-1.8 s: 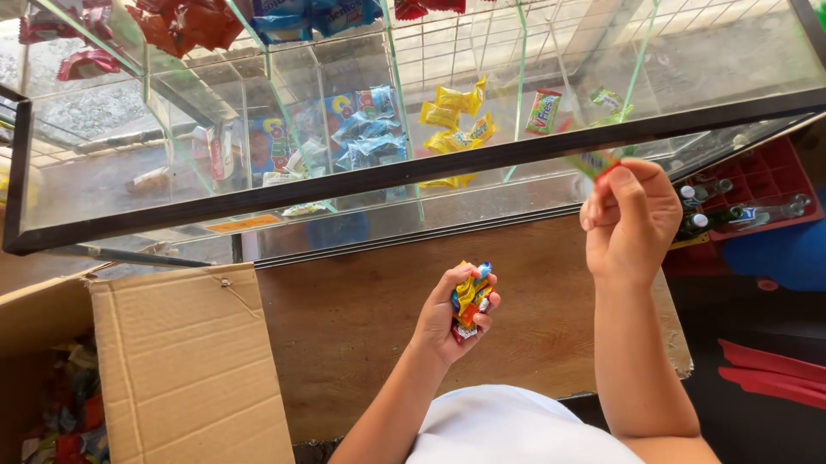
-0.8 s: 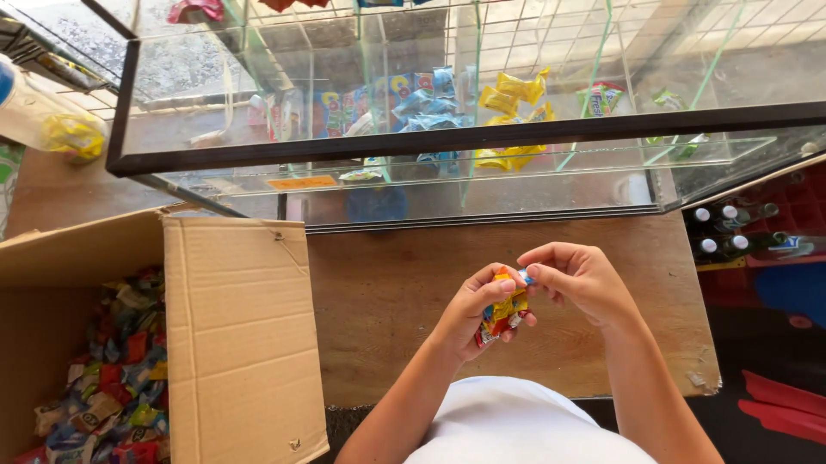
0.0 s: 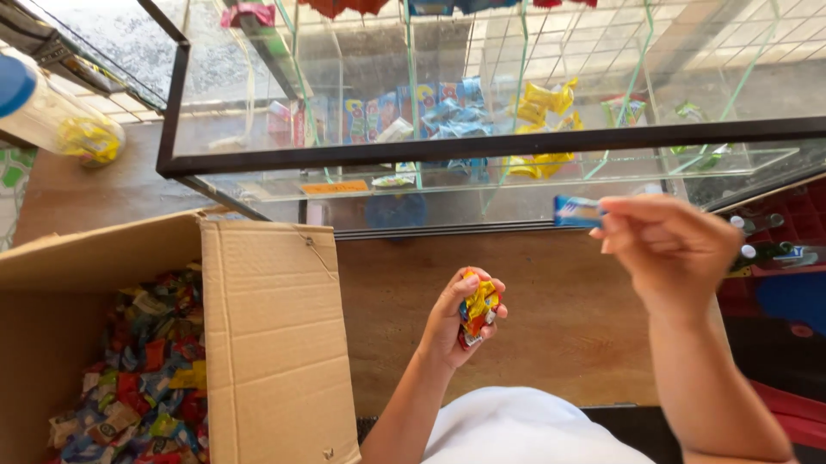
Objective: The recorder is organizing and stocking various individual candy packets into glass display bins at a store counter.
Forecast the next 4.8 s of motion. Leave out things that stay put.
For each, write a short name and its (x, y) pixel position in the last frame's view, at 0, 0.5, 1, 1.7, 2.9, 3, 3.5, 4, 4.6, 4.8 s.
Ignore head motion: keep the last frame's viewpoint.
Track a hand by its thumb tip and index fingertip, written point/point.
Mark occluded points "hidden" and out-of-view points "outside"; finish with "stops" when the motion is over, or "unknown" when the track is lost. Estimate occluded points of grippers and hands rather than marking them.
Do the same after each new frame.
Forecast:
handful of mixed candy packets: (476, 311) (467, 307) (464, 296) (490, 306) (494, 300) (494, 297) (499, 302) (503, 315) (490, 313) (486, 312)
blue candy packet: (578, 211) outside hidden hidden hidden hidden hidden hidden hidden hidden
yellow candy packet: hidden hidden hidden (491, 274) (550, 97) (550, 97) hidden hidden hidden hidden
orange candy packet: hidden hidden hidden hidden (497, 272) (499, 266) (510, 265) (540, 275) (666, 130) (589, 58)
yellow candy packet: hidden hidden hidden hidden (504, 296) (504, 294) (509, 298) (511, 311) (500, 302) (495, 300)
left hand: (472, 278)/(480, 279) (461, 274)/(471, 280) (453, 259)/(467, 271) (488, 268)/(499, 276) (492, 274)/(509, 265) (495, 271)/(510, 257) (506, 271)/(506, 266) (512, 284)/(515, 280) (488, 274)/(489, 296) (484, 276)/(485, 297)
right hand: (615, 213)/(616, 201) outside outside (502, 279)/(493, 262) (549, 193)/(547, 166) (556, 198)/(554, 172) (547, 262)/(538, 250) (555, 260)/(549, 258) (745, 116)/(738, 124) (649, 47)/(659, 49)

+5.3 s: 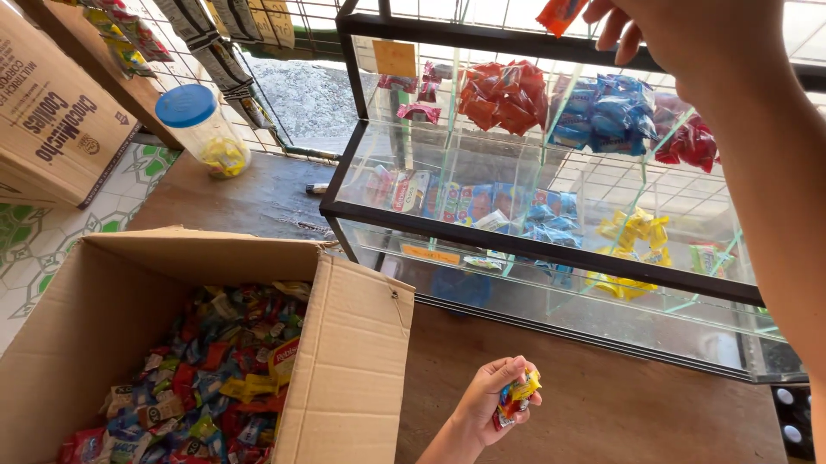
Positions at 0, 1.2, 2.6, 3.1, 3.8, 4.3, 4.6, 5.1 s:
handful of mixed candy packets: (515, 397) (533, 369) (549, 370) (542, 376) (539, 366) (543, 365) (544, 355) (549, 389)
orange candy packet: (561, 13) hidden hidden hidden (543, 95) stops
yellow candy packet: (527, 385) (556, 357) hidden hidden hidden hidden hidden hidden
yellow candy packet: hidden (532, 344) (554, 343) (552, 354) (554, 340) (559, 337) (564, 324) (584, 361)
left hand: (520, 357)/(517, 380) (546, 355)/(544, 323) (561, 347)/(564, 323) (549, 343)/(558, 331) (545, 340)/(553, 329) (550, 344)/(557, 323) (552, 335)/(556, 324) (568, 362)/(574, 352)
right hand: outside/(604, 10) (581, 355)/(572, 339) (593, 371)/(592, 359) (577, 373)/(571, 359) (805, 24)/(798, 73) (785, 72)/(766, 128) (685, 294)/(680, 281) (594, 363)/(586, 351)

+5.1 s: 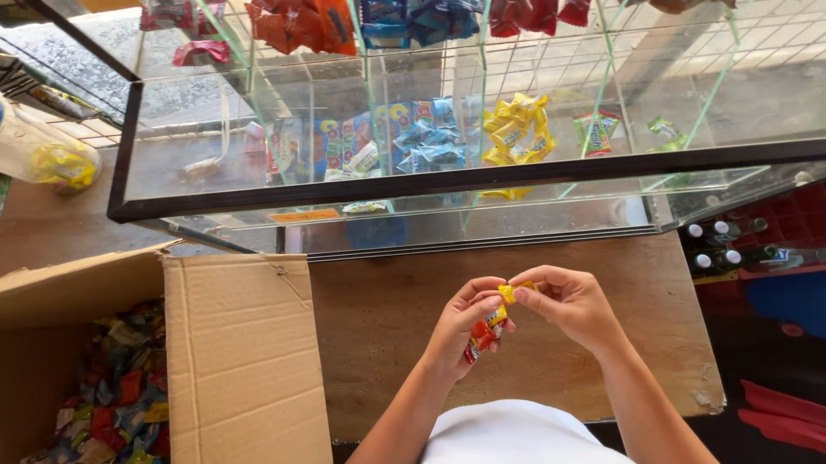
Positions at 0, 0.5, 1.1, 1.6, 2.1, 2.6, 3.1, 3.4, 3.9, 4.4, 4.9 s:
handful of mixed candy packets: (485, 331) (479, 337) (474, 328) (476, 322) (491, 304) (494, 326) (485, 318) (482, 310) (480, 289) (481, 322) (457, 350)
yellow candy packet: hidden (491, 320) (487, 312) (489, 305) (503, 281) (500, 301) (547, 202) (537, 140) hidden hidden hidden
orange candy packet: (483, 334) (476, 335) (471, 328) (473, 320) (488, 298) (488, 316) (483, 303) (481, 296) (480, 269) (485, 288) (467, 285)
red and white candy packet: hidden hidden hidden hidden (513, 296) (513, 321) (503, 310) (498, 303) (497, 285) (486, 320) (464, 336)
yellow candy packet: hidden hidden hidden hidden (480, 315) (486, 337) (477, 323) (476, 316) (477, 296) (478, 338) (457, 351)
red and white candy packet: hidden hidden hidden hidden (475, 328) (480, 350) (473, 340) (472, 331) (470, 315) (473, 349) (451, 365)
left hand: (497, 300)/(502, 286) (481, 310)/(493, 293) (475, 304)/(487, 288) (471, 306)/(486, 279) (490, 297)/(495, 257) (495, 323)/(504, 279) (484, 304)/(496, 280) (479, 294)/(488, 275) (475, 261)/(486, 245) (490, 293)/(497, 268) (466, 313)/(470, 298)
right hand: (522, 292)/(514, 281) (564, 211)/(561, 197) (488, 217)/(491, 169) (493, 211)/(495, 170) (533, 289)/(531, 275) (516, 299)/(515, 294) (562, 206)/(561, 202) (557, 169)/(563, 151) (550, 244)/(546, 238) (502, 294)/(492, 289) (475, 279)/(472, 275)

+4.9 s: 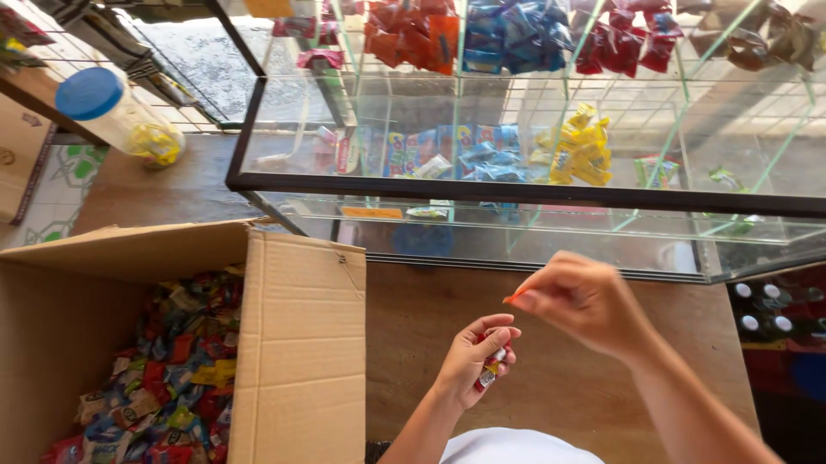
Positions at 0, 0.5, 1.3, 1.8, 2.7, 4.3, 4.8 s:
handful of mixed candy packets: (492, 366) (474, 357) (478, 326) (488, 332) (481, 340) (460, 344) (469, 342)
red and white candy packet: (499, 353) (483, 335) (492, 313) (512, 318) (679, 171) hidden hidden
red candy packet: hidden hidden (472, 305) (486, 311) (489, 315) (474, 310) (490, 309)
yellow candy packet: (492, 367) (474, 357) (479, 334) (490, 341) (481, 339) (459, 344) (468, 341)
red and white candy packet: (484, 380) (472, 374) (471, 350) (483, 357) (478, 358) (457, 363) (463, 359)
left hand: (505, 331)/(510, 317) (482, 338)/(486, 315) (485, 318)/(482, 281) (503, 318)/(498, 292) (483, 321)/(483, 306) (462, 314)/(468, 299) (472, 309)/(471, 303)
right hand: (527, 296)/(525, 291) outside (577, 262)/(572, 251) (524, 331)/(520, 306) (687, 198)/(716, 180) (413, 7)/(429, 6) (530, 301)/(522, 293)

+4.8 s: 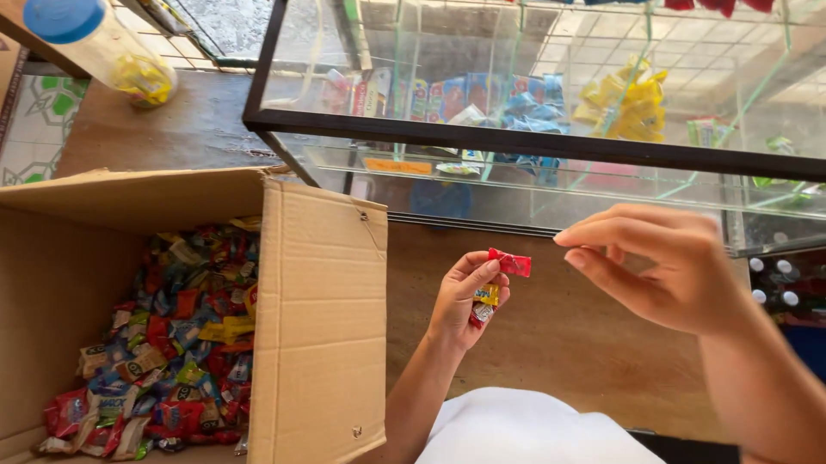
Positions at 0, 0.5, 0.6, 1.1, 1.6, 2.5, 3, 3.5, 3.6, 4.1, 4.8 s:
handful of mixed candy packets: (487, 296) (504, 308) (504, 306) (507, 305) (516, 303) hidden hidden hidden hidden hidden hidden
red candy packet: (510, 263) (530, 269) (533, 267) outside hidden hidden hidden hidden hidden hidden hidden
yellow candy packet: (485, 295) (506, 303) (506, 300) (511, 298) (523, 295) (559, 277) (562, 275) (612, 129) hidden hidden hidden
red and white candy packet: (480, 313) (498, 320) (500, 317) (504, 313) (509, 310) (547, 303) (536, 308) (532, 313) (531, 309) (528, 297) (510, 282)
left hand: (491, 263)/(490, 257) (517, 268)/(521, 259) (514, 264)/(522, 259) (504, 295)/(507, 260) (526, 281)/(515, 246) (521, 225)/(568, 210) (519, 236)/(563, 230) (521, 246)/(557, 241) (516, 243)/(553, 235) (512, 233)/(550, 221) (490, 238)/(517, 230)
right hand: (573, 254)/(568, 245) (545, 289)/(534, 272) (557, 276)/(549, 263) outside outside (577, 285)/(578, 262) (569, 285)/(571, 276) (653, 173)/(656, 154) (653, 190)/(657, 167) (548, 293)/(538, 276) (517, 291)/(516, 284)

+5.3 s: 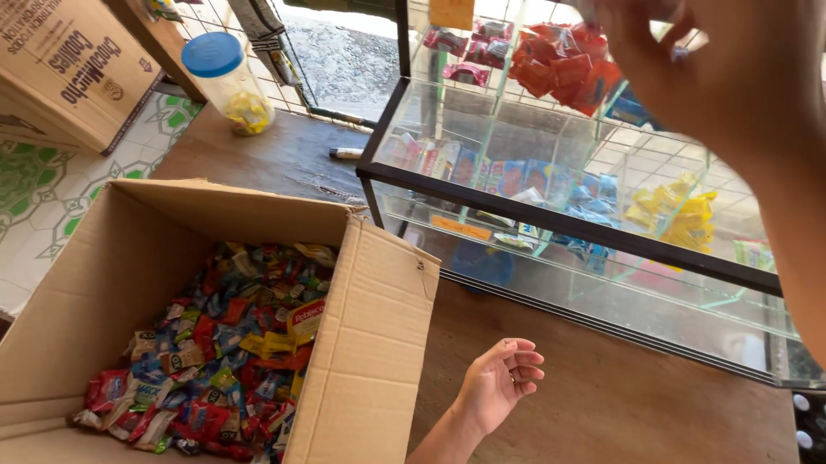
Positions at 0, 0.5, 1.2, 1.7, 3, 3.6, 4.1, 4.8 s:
large handful of assorted candies: hidden hidden hidden hidden (282, 356) (265, 325) (150, 258) (496, 325)
open cardboard box of candies: (219, 329) (219, 329) (219, 329) (219, 329) (234, 321) (203, 327) (183, 333) (183, 333)
left hand: (511, 345)/(527, 347) (510, 357)/(526, 356) outside/(356, 456) (184, 339)/(174, 313) (252, 429)/(325, 357) (252, 357)/(275, 329) (165, 237)/(148, 220) (497, 303)/(494, 277)

